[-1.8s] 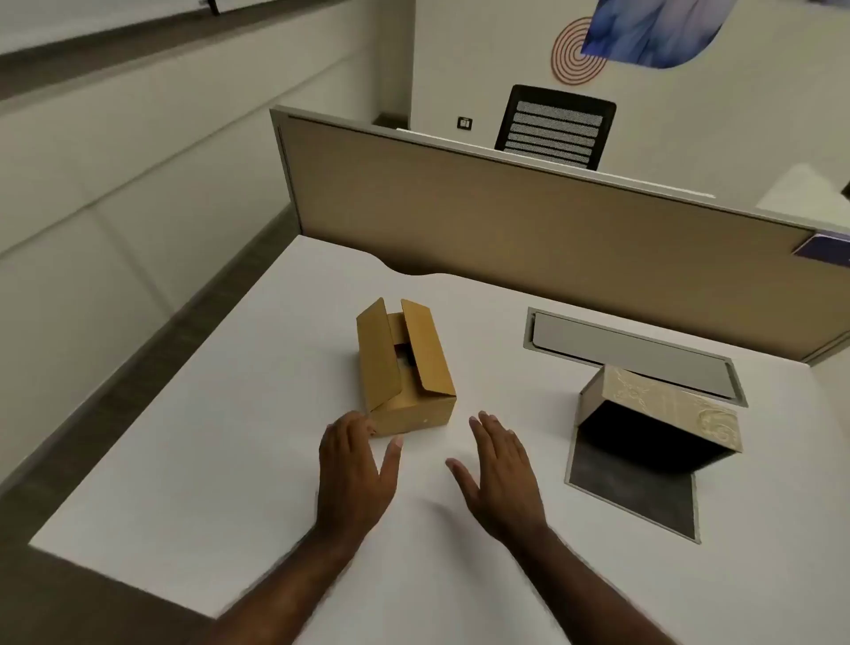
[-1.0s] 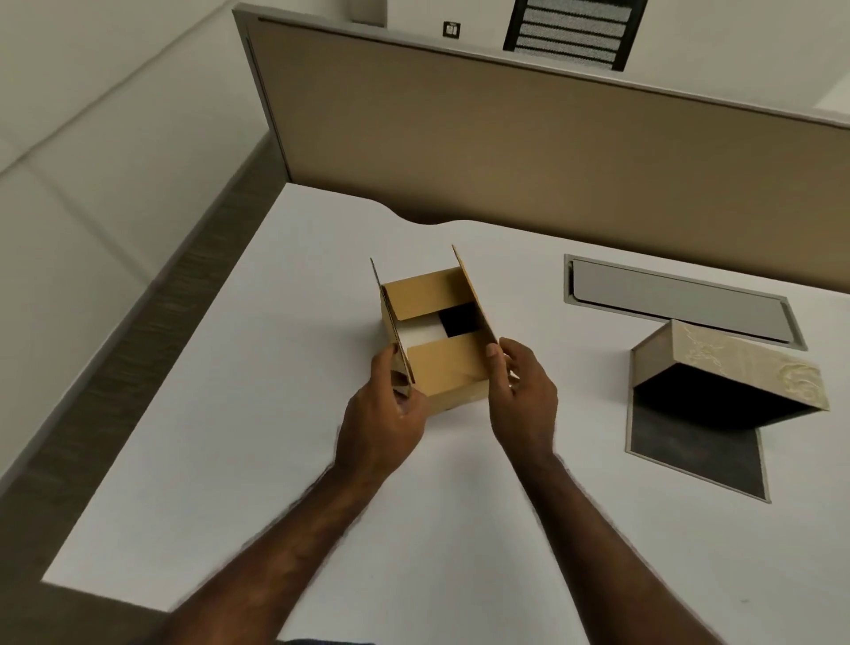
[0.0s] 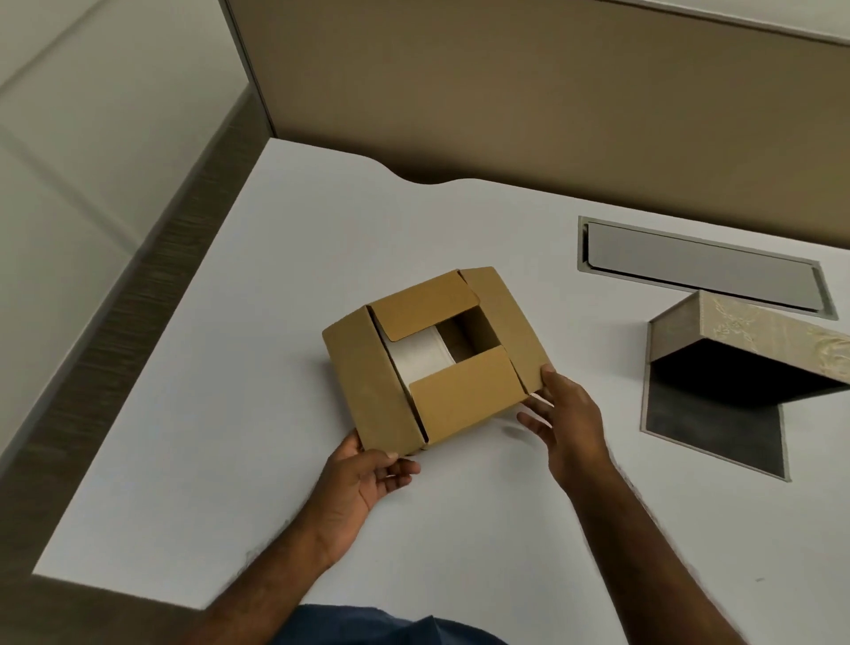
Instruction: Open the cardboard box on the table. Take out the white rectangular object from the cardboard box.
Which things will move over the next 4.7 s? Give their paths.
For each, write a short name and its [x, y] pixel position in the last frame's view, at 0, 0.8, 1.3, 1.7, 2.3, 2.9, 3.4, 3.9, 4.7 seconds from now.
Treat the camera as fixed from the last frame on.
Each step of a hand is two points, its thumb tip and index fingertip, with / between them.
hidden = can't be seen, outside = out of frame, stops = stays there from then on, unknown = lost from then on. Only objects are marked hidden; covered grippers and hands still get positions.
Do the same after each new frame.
left hand: [392, 456]/[392, 425] [410, 331]/[386, 285] [395, 281]/[387, 282] [383, 277]/[367, 264] [386, 371]/[386, 342] [386, 370]/[390, 352] [384, 371]/[384, 351] stops
right hand: [550, 372]/[542, 373] [472, 413]/[464, 366] [464, 502]/[477, 460] [455, 498]/[475, 454] [415, 354]/[454, 363] [405, 367]/[441, 357] [395, 367]/[426, 365] [404, 365]/[433, 362] [404, 357]/[431, 363]

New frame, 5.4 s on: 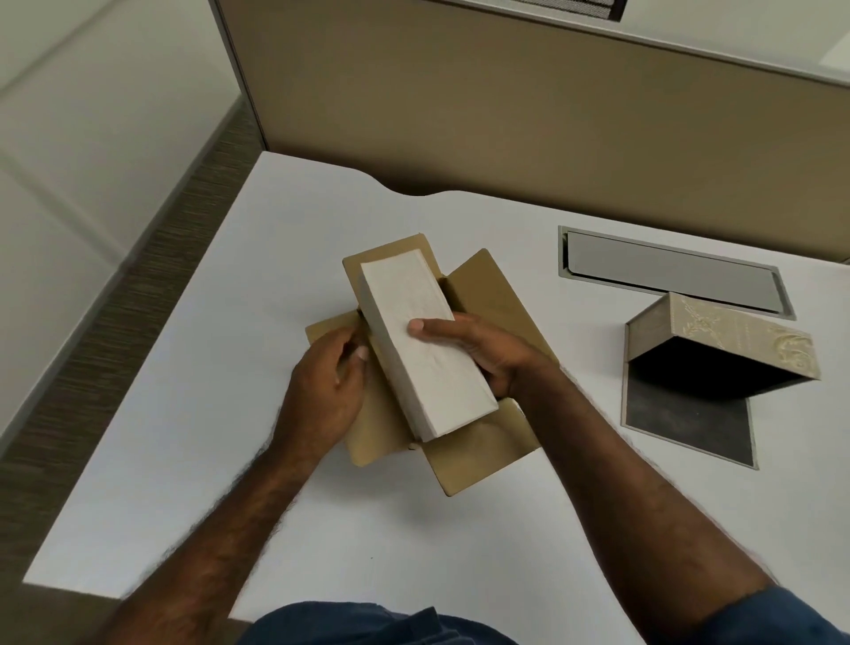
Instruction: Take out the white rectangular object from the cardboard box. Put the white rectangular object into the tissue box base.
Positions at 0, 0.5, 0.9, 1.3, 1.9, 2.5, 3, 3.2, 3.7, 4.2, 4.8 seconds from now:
brown cardboard box: [433, 370] [408, 357] stops
white rectangular stack of tissues: [424, 346] [563, 417] [724, 493] outside [834, 445] [787, 411] [793, 410] [803, 410] [825, 413] [830, 415] [842, 416]
left hand: [363, 350]/[360, 331] [481, 280]/[474, 299] [641, 386]/[614, 383] [702, 407]/[661, 395] [697, 394]/[670, 389] [673, 383]/[657, 382] [674, 381]/[654, 380] [688, 378]/[664, 390] [689, 372]/[645, 379] [696, 371]/[642, 373] [669, 391]/[660, 390]
right hand: [415, 331]/[405, 337] [560, 396]/[507, 384] [661, 449]/[619, 441] [845, 493]/[750, 497] [848, 457]/[790, 440] [774, 428]/[767, 408] [772, 424]/[765, 403] [778, 421]/[768, 406] [786, 432]/[780, 415] [768, 454]/[775, 414] [793, 432]/[783, 410]

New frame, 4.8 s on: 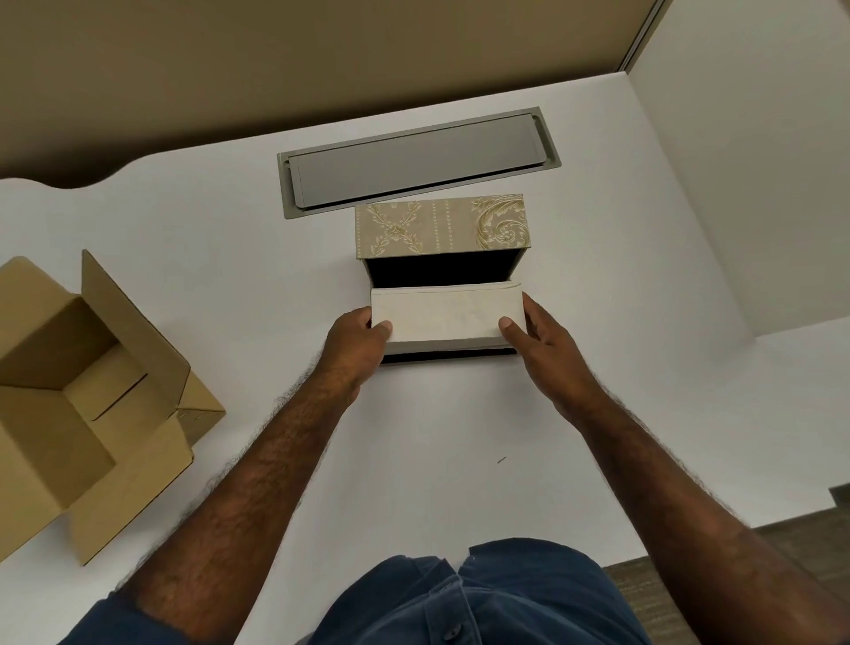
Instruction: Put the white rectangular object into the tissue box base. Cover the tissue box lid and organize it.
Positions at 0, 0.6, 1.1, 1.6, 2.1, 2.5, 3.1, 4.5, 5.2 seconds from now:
white rectangular stack of tissues: [448, 319] [433, 351] [433, 351] [433, 351] [433, 351] [433, 351] [433, 351] [433, 351] [431, 319]
beige patterned tissue box with hinged lid: [442, 241] [442, 241] [443, 244] [446, 272] [447, 278] [449, 293] [448, 291] [448, 311] [440, 306]
left hand: [385, 320]/[388, 317] [355, 265]/[367, 262] [359, 290]/[361, 274] [378, 332]/[358, 309] [393, 345]/[360, 316] [391, 349]/[363, 330] [389, 344]/[361, 327] [382, 367]/[370, 360] [417, 355]/[398, 305]
right hand: [505, 318]/[511, 290] [531, 258]/[547, 232] [522, 259]/[534, 240] [507, 326]/[544, 238] [505, 345]/[540, 238] [508, 349]/[529, 274] [509, 337]/[530, 265] [497, 356]/[521, 319] [473, 332]/[491, 280]

